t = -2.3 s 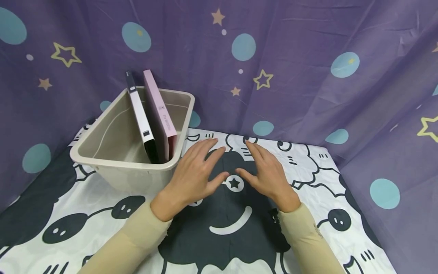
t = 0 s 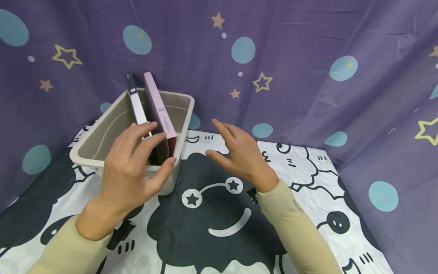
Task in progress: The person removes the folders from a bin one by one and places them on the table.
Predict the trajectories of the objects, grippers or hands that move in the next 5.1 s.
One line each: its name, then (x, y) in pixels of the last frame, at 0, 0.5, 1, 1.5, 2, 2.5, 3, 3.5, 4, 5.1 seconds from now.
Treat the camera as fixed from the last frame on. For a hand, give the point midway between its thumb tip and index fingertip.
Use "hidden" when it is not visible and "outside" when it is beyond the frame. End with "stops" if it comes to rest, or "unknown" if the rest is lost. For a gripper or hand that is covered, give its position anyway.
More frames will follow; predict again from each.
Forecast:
left hand: (163, 145) (141, 141) (124, 141) (110, 140) (103, 139) (100, 141) (99, 142) (98, 142) (95, 141) (98, 137)
right hand: (205, 137) (197, 132) (190, 127) (181, 122) (176, 119) (173, 115) (169, 111) (163, 109) (156, 111) (152, 114)

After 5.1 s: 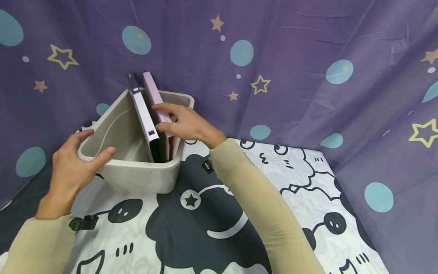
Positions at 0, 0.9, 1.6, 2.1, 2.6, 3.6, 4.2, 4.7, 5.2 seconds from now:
pink folder: (160, 115) (164, 116) (165, 117) (165, 117) (165, 117) (170, 118) stops
right hand: (151, 116) (153, 116) (156, 118) (156, 119) (157, 119) (165, 117) stops

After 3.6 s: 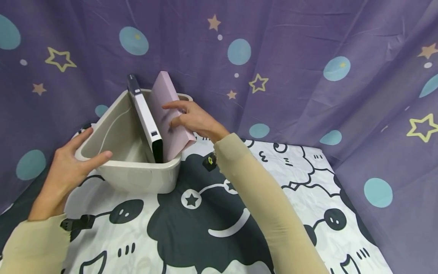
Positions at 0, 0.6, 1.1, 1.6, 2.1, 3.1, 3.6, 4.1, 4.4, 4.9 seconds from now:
pink folder: (168, 118) (168, 117) (168, 118) (168, 117) (168, 117) (171, 114) (173, 113) (174, 112) stops
right hand: (164, 117) (164, 115) (164, 114) (164, 114) (165, 114) (169, 108) (172, 105) (174, 104) (177, 103) (179, 102)

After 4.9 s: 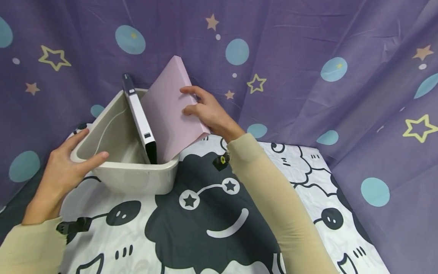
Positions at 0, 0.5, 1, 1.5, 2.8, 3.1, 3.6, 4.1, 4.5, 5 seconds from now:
pink folder: (173, 110) (174, 110) (177, 108) (178, 108) (186, 107) (188, 107) (193, 107) (196, 107) (200, 108) (205, 108)
right hand: (177, 102) (180, 101) (185, 99) (187, 98) (201, 94) (204, 94) (212, 93) (218, 94) (225, 97) (231, 101)

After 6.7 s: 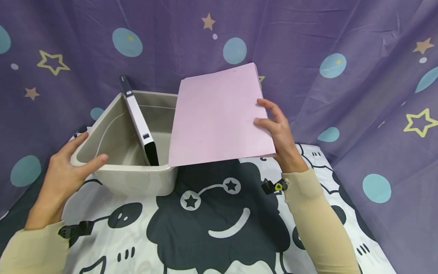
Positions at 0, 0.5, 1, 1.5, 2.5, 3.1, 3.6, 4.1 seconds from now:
pink folder: (221, 117) (226, 120) (230, 124) (234, 127) (234, 137) (231, 142) (231, 144) (230, 147)
right hand: (252, 109) (258, 113) (261, 118) (267, 123) (265, 133) (261, 138) (260, 141) (259, 144)

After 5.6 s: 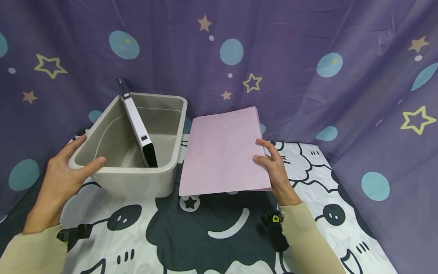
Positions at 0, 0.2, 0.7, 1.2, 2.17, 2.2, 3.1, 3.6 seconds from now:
pink folder: (224, 153) (224, 153) (223, 154) (222, 154) (218, 159) (218, 159) (215, 164) (213, 166)
right hand: (251, 149) (251, 149) (250, 149) (247, 150) (243, 152) (243, 152) (237, 157) (235, 159)

